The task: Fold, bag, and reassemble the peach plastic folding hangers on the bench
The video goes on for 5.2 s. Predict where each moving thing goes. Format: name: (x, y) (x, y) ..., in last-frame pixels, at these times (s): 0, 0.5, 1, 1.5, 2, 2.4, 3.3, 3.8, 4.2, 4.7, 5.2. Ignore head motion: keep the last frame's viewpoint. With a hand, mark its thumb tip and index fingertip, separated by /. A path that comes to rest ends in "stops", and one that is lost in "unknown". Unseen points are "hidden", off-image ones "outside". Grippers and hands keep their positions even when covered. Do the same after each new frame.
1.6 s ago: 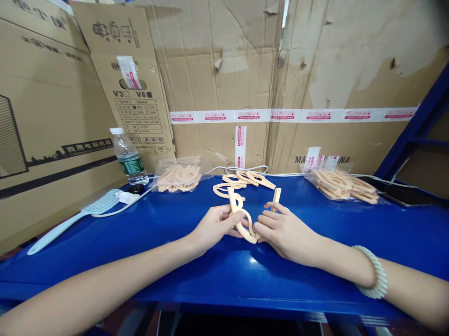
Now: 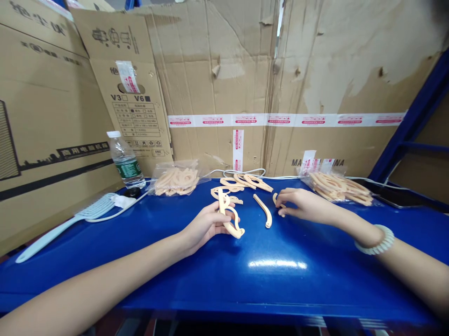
peach folding hanger: (229, 216) (230, 216) (230, 215) (230, 215) (236, 219) (235, 219) (244, 219) (239, 213) (244, 218) (247, 235) (225, 234)
left hand: (233, 220)/(236, 207) (235, 220)/(239, 203) (237, 218)/(241, 203) (237, 219)/(240, 203) (244, 223)/(244, 209) (240, 219)/(240, 204) (239, 221)/(243, 207) (232, 217)/(238, 208) (237, 222)/(245, 213) (243, 237)/(242, 239) (237, 217)/(240, 228)
right hand: (278, 211)/(278, 211) (269, 217)/(266, 224) (271, 215)/(265, 223) (269, 220)/(267, 223) (256, 239)/(243, 236) (259, 233)/(247, 228) (261, 209)/(267, 204) (262, 205)/(263, 209) (253, 219)/(252, 234) (248, 239)/(263, 254) (260, 224)/(270, 237)

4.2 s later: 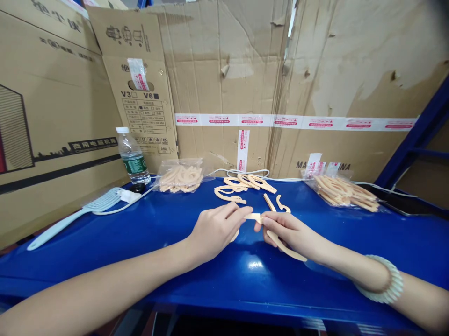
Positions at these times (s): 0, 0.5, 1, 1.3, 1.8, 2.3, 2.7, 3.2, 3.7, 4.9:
peach folding hanger: (249, 217) (252, 234) (230, 232) (227, 232) (234, 227) (239, 230) (250, 236) (241, 239) (249, 239) (243, 208)
small peach hanger end piece: hidden hidden (270, 224) (289, 195) (288, 203) (288, 204) (288, 204) (288, 204) hidden hidden
peach hanger hook: hidden hidden hidden hidden hidden hidden hidden (265, 232) (257, 205) (260, 204)
left hand: (242, 221)/(250, 213) (248, 236)/(246, 238) (243, 216)/(244, 227) (243, 208)/(244, 208) (243, 209)/(236, 204) (244, 210)/(237, 201) (249, 236)/(252, 227) (245, 242)/(244, 251) (251, 240)/(257, 249) (250, 244)/(252, 220)
right hand: (259, 219)/(257, 233) (254, 239)/(267, 254) (266, 224)/(275, 238) (289, 196)/(280, 199) (294, 206)/(275, 209) (259, 252)/(253, 247) (260, 249)/(259, 243) (254, 256)/(255, 253) (259, 219)/(256, 220) (265, 219)/(260, 219)

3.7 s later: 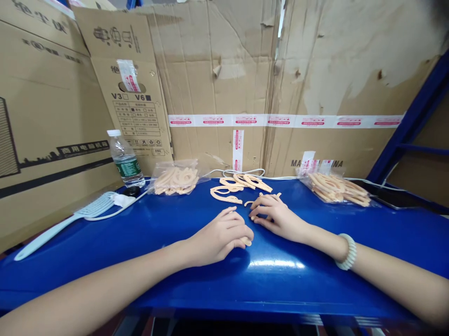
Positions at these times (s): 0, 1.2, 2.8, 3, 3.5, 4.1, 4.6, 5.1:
peach folding hanger: (244, 239) (239, 208) (235, 206) stops
curved peach hanger arm: hidden (264, 198) (272, 202) stops
peach folding hanger: (225, 193) (225, 193) (223, 189) (222, 189) (220, 201) (245, 220) (239, 211) (232, 229)
left hand: (246, 240)/(252, 248) (246, 243)/(247, 220) (222, 195)/(229, 191) (223, 196)/(226, 189) (228, 183)/(231, 191) (250, 221)/(244, 216) (235, 204)/(231, 208) (244, 216)/(240, 219)
right hand: (254, 219)/(251, 220) (260, 219)/(255, 218) (285, 214)/(279, 209) (284, 205)/(281, 202) (247, 247)/(237, 230) (241, 239)/(244, 239) (263, 213)/(261, 217) (263, 210)/(268, 208)

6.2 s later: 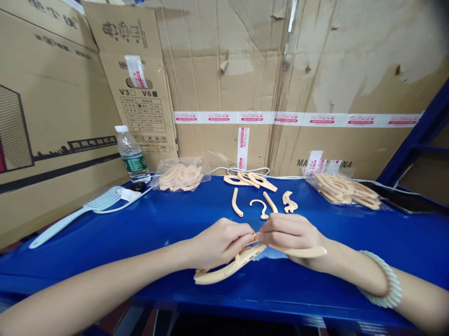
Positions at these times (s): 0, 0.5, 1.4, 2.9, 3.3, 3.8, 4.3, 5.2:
peach folding hanger: (232, 264) (228, 230) (242, 227) (239, 219) stops
small peach hanger end piece: (298, 251) (302, 187) (299, 203) stops
curved peach hanger arm: hidden hidden hidden (284, 204) (292, 183) (289, 189) (278, 194) (278, 203)
left hand: (253, 239)/(249, 255) (243, 206)/(245, 206) (230, 189)/(245, 199) (243, 203)/(243, 214) (237, 204)/(244, 215) (237, 204)/(243, 215) (237, 205)/(244, 215) (241, 204)/(243, 216)
right hand: (270, 244)/(262, 250) (298, 197)/(293, 185) (257, 248)/(258, 251) (284, 205)/(281, 210) (296, 183)/(291, 184) (286, 193)/(285, 191) (289, 200)/(279, 200) (286, 211)/(270, 216)

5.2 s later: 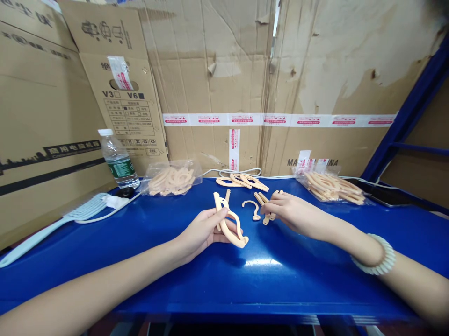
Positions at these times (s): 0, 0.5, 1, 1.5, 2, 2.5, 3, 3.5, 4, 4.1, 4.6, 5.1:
peach folding hanger: (229, 222) (229, 223) (232, 225) (230, 226) (234, 219) (236, 217) (242, 228) (226, 240) (215, 233) (219, 231) (229, 228) (233, 222)
small peach hanger end piece: hidden hidden hidden hidden hidden hidden hidden (249, 236) (283, 192) (283, 196) (282, 198) (281, 201)
left hand: (231, 207)/(234, 218) (231, 207)/(235, 219) (238, 212)/(237, 214) (238, 220)/(237, 218) (233, 218)/(239, 206) (235, 217)/(241, 204) (241, 231)/(236, 229) (241, 229)/(232, 235) (227, 202)/(226, 212) (228, 202)/(224, 210) (231, 205)/(225, 211) (227, 210)/(221, 186)
right hand: (276, 211)/(262, 216) (276, 221)/(274, 223) (255, 244)/(238, 240) (255, 237)/(236, 219) (257, 211)/(257, 207) (255, 209)/(256, 221) (247, 230)/(249, 247) (250, 241)/(259, 255) (284, 188)/(279, 191) (282, 193)/(276, 197) (261, 224)/(247, 216) (250, 242)/(247, 235)

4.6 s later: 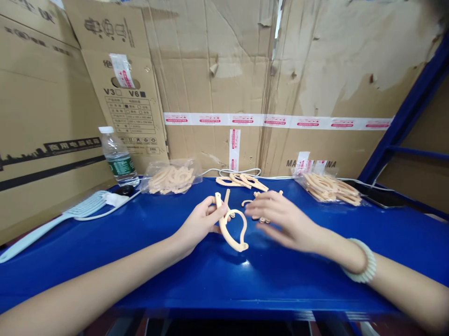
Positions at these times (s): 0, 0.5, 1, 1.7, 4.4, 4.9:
peach folding hanger: (229, 227) (233, 220) (227, 230) (219, 204) (221, 209) (221, 209)
peach hanger hook: hidden hidden (252, 241) (249, 203) (253, 211) (253, 211)
left hand: (231, 204)/(225, 209) (227, 209)/(221, 185) (244, 245)/(234, 248) (221, 213)/(228, 215) (241, 189)/(245, 187) (258, 188)/(261, 183)
right hand: (260, 223)/(247, 215) (249, 240)/(246, 233) (245, 254)/(242, 250) (252, 215)/(246, 214) unknown

